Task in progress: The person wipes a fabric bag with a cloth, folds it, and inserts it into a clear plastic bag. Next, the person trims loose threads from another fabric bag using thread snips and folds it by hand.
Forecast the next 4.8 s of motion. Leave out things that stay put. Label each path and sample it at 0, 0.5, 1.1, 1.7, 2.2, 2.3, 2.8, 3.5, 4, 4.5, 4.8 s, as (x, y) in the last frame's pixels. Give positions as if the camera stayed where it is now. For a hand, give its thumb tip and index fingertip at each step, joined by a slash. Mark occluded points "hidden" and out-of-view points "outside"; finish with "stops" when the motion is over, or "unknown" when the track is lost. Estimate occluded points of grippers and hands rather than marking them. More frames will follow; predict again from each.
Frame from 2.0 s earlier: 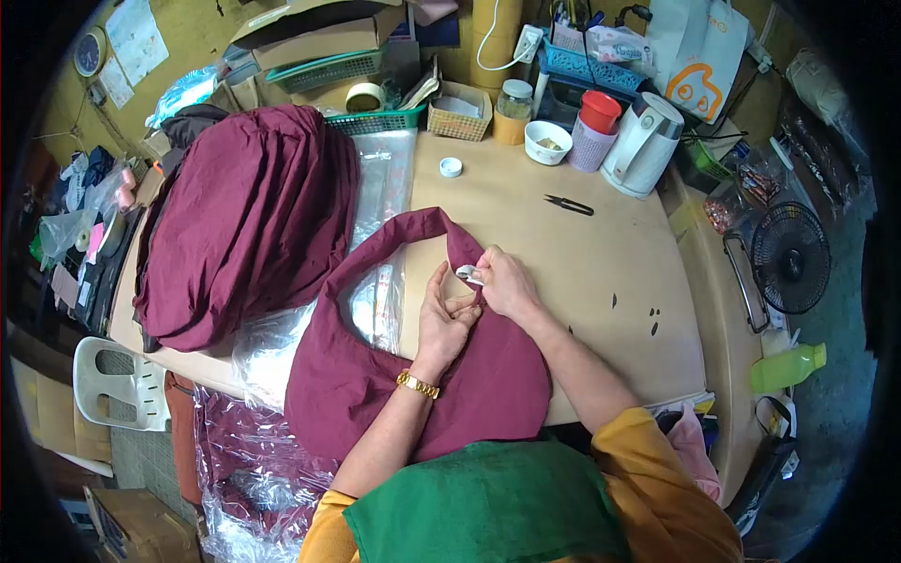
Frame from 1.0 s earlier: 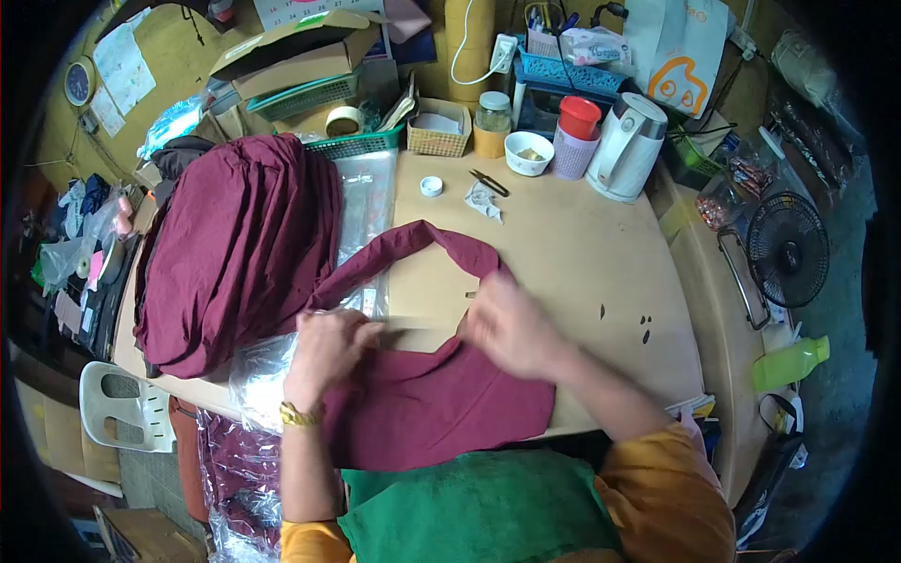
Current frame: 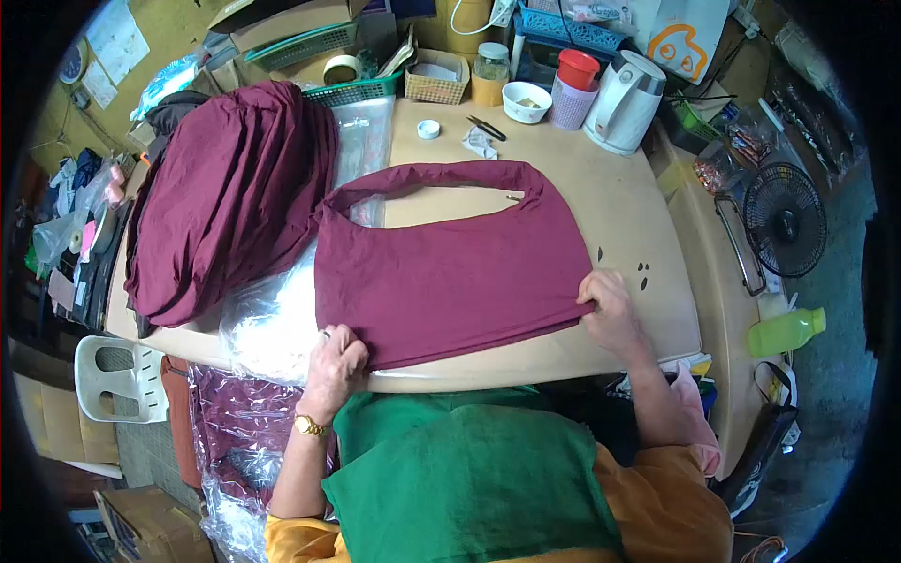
maroon fabric shoulder bag: (450, 289) (461, 279) (467, 288) (468, 279) (468, 276) (444, 293) (491, 317) (512, 303) (494, 311) (474, 301) (447, 275)
left hand: (356, 356)/(357, 359) (356, 347)/(347, 341) (411, 345)/(408, 297) (438, 353)/(421, 317) (428, 357)/(407, 310) (425, 363)/(404, 312) (571, 272)/(579, 241) (573, 259)/(585, 223) (560, 253)/(572, 219) (367, 236)/(373, 196) (383, 234)/(375, 207)
right hand: (588, 301)/(587, 298) (566, 315)/(597, 277) (543, 341)/(545, 294) (356, 332)/(343, 291) (408, 335)/(400, 279) (480, 305)/(482, 256) (520, 322)/(529, 278) (588, 292)/(616, 276) (525, 311)/(562, 256) (535, 183)/(539, 159) (501, 201)/(503, 154)

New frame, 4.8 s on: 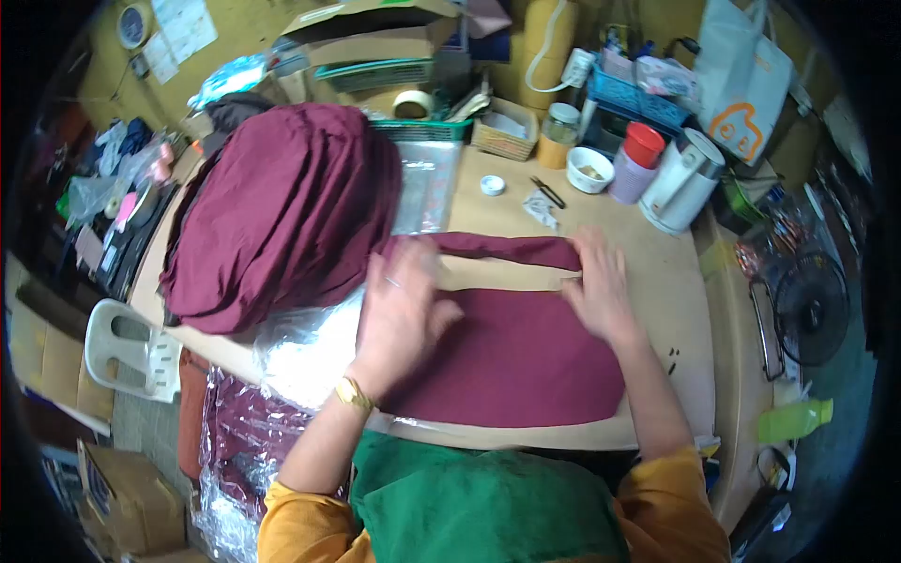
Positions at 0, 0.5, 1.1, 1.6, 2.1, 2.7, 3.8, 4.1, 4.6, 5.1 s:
maroon fabric shoulder bag: (500, 352) (504, 321) stops
clear plastic bag: hidden (334, 357) (311, 359) (335, 353) (340, 353) (317, 356) (317, 353) (314, 359) (282, 393) (215, 452)
left hand: (444, 300)/(441, 274) (300, 366)/(292, 358) (336, 348)/(317, 322) (322, 348)/(306, 338) (306, 344)/(299, 329) (277, 379)/(266, 348) (291, 383)/(283, 370) (286, 384)/(287, 385) (208, 450)/(209, 456) (335, 472)/(321, 478)
right hand: (557, 281)/(568, 234) (412, 386)/(407, 347) (312, 369)/(302, 355) (427, 378)/(434, 327) (407, 387)/(399, 354) (304, 367)/(291, 347) (299, 345)/(307, 330) (296, 379)/(293, 359) (300, 371)/(308, 368) (274, 427)/(279, 450)

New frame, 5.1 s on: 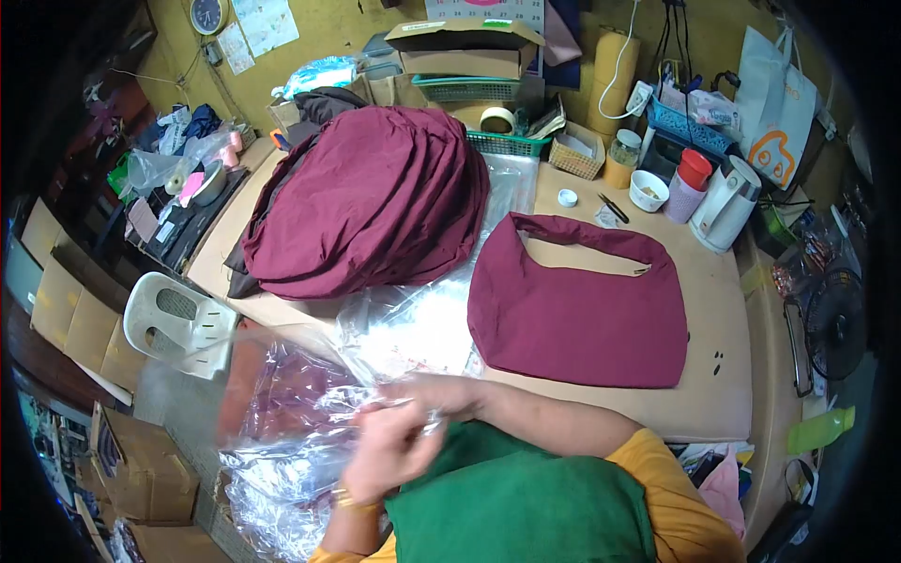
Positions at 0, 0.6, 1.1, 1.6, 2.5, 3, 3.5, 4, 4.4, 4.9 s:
clear plastic bag: (303, 401) (514, 383) (521, 386) (549, 376) (565, 378) (559, 385) (568, 366) (559, 362) (552, 359) (555, 355)
left hand: (435, 426)/(420, 432) (464, 341)/(449, 330) (497, 339)/(472, 334) (461, 321)/(451, 318) (465, 292)/(475, 313) (485, 304)/(482, 301) (488, 336)/(481, 340) (455, 315)/(463, 325) (432, 279)/(452, 292) (416, 293)/(445, 314)
right hand: (378, 379)/(368, 409) (583, 345)/(584, 342) (582, 360)/(583, 348) (654, 325)/(652, 332) (678, 323)/(671, 336) (645, 357)/(644, 369) (685, 323)/(679, 335) (675, 345)/(669, 355) (676, 344)/(664, 355) (657, 361)/(647, 367)

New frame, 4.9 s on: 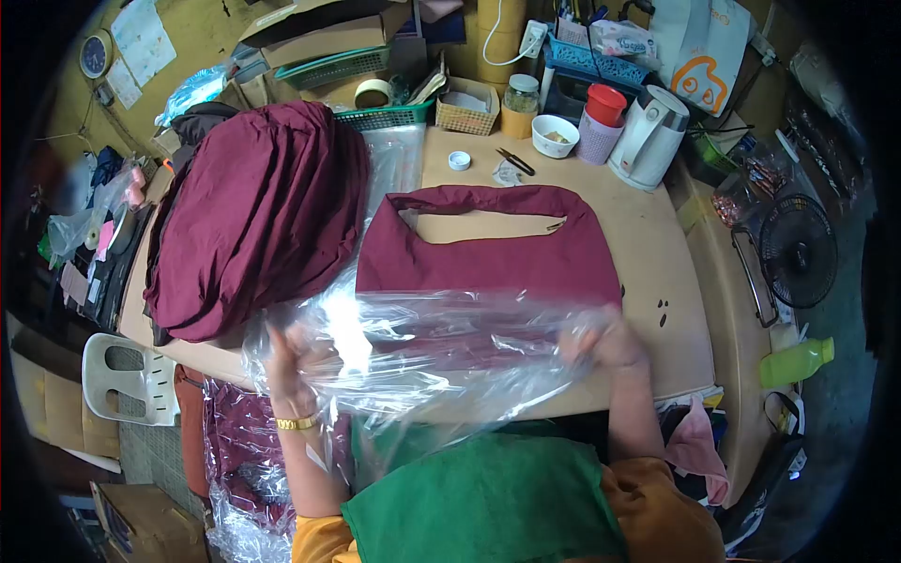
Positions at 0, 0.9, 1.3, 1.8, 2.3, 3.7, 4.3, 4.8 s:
maroon fabric shoulder bag: (487, 281) (487, 281) (487, 281) (487, 281) (517, 299) (524, 319) (480, 336) (479, 265)
clear plastic bag: (443, 359) (465, 376) (430, 374) (468, 286) (408, 218) (368, 312) (505, 205) (430, 228)
left hand: (279, 321)/(314, 336) (309, 362)/(334, 354) (251, 342)/(267, 370) (283, 334)/(294, 340) (465, 318)/(435, 294) (304, 408)/(297, 411) (408, 261)/(449, 214) (389, 334)/(435, 293)
right hand: (578, 340)/(570, 345) (562, 337)/(580, 329) (585, 398)/(561, 393) (687, 199)/(633, 185) (531, 359)/(541, 309) (514, 290)/(513, 281) (524, 303)/(495, 288) (481, 202)/(477, 187)

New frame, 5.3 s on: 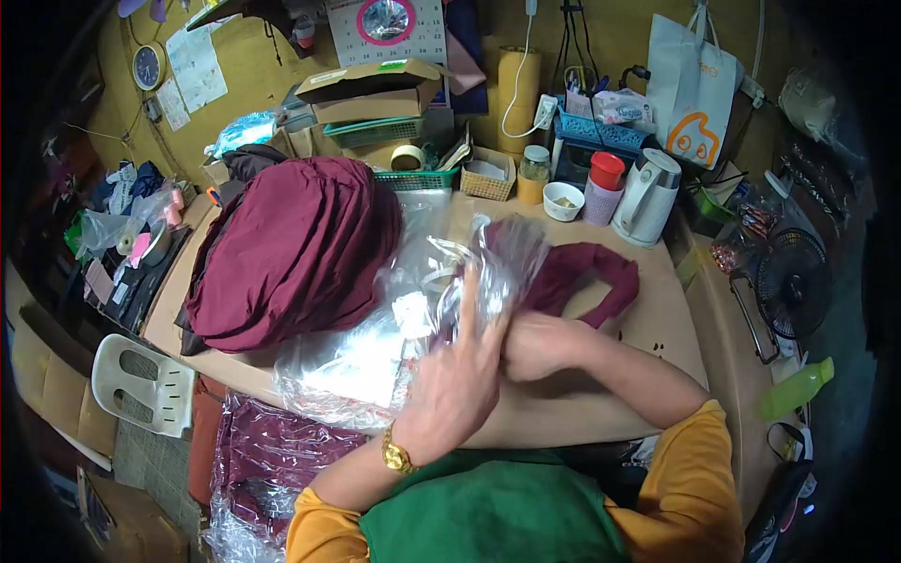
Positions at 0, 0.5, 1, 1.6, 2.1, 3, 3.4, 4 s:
maroon fabric shoulder bag: (528, 289) (505, 332) (507, 369) (514, 362) (545, 326) (520, 381) (511, 380) (513, 335)
clear plastic bag: (465, 289) (484, 331) (507, 376) (517, 361) (554, 327) (527, 366) (529, 369) (520, 342)
left hand: (478, 365)/(500, 300) (504, 406)/(508, 345) (554, 311)/(544, 283) (648, 399)/(670, 370) (466, 397)/(476, 366) (385, 336)/(384, 317) (380, 333)/(369, 307) (472, 428)/(479, 396)
right hand: (493, 363)/(482, 349) (442, 361)/(434, 312) (454, 359)/(460, 335) (464, 360)/(469, 306) (483, 328)/(467, 307) (491, 373)/(476, 324) (481, 368)/(477, 315) (469, 389)/(443, 363)

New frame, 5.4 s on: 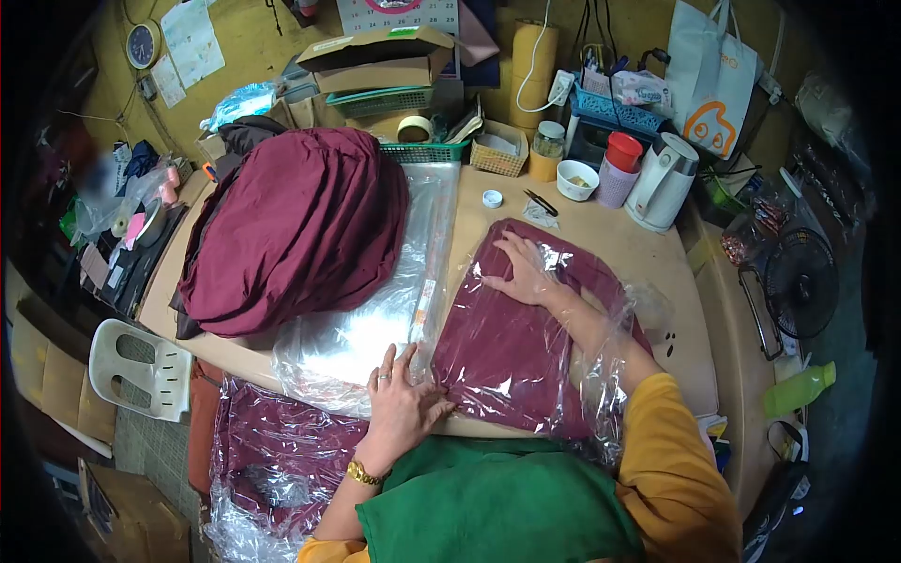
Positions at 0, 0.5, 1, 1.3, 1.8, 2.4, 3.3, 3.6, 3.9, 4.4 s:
maroon fabric shoulder bag: (507, 338) (513, 345) (494, 324) (505, 314) (488, 321) (488, 339) (503, 336) (512, 259) (450, 331) (441, 333)
clear plastic bag: (528, 338) (537, 343) (512, 334) (516, 326) (512, 327) (520, 337) (537, 341) (566, 254) (518, 335) (517, 337)
left hand: (449, 408)/(438, 392) (482, 442)/(504, 381) (497, 438)/(510, 410) (520, 420)/(535, 402) (406, 356)/(382, 333) (422, 382)/(411, 396) (462, 382)/(434, 338) (423, 247)/(386, 195) (389, 399)/(361, 341) (490, 381)/(456, 328)
right hand: (482, 292)/(485, 248) (483, 339)/(470, 312) (453, 381)/(429, 373) (441, 317)/(441, 308) (410, 351)/(403, 328) (453, 284)/(459, 242) (606, 418)/(599, 395) (713, 205)/(704, 206) (662, 360)/(660, 369) (430, 340)/(427, 294)

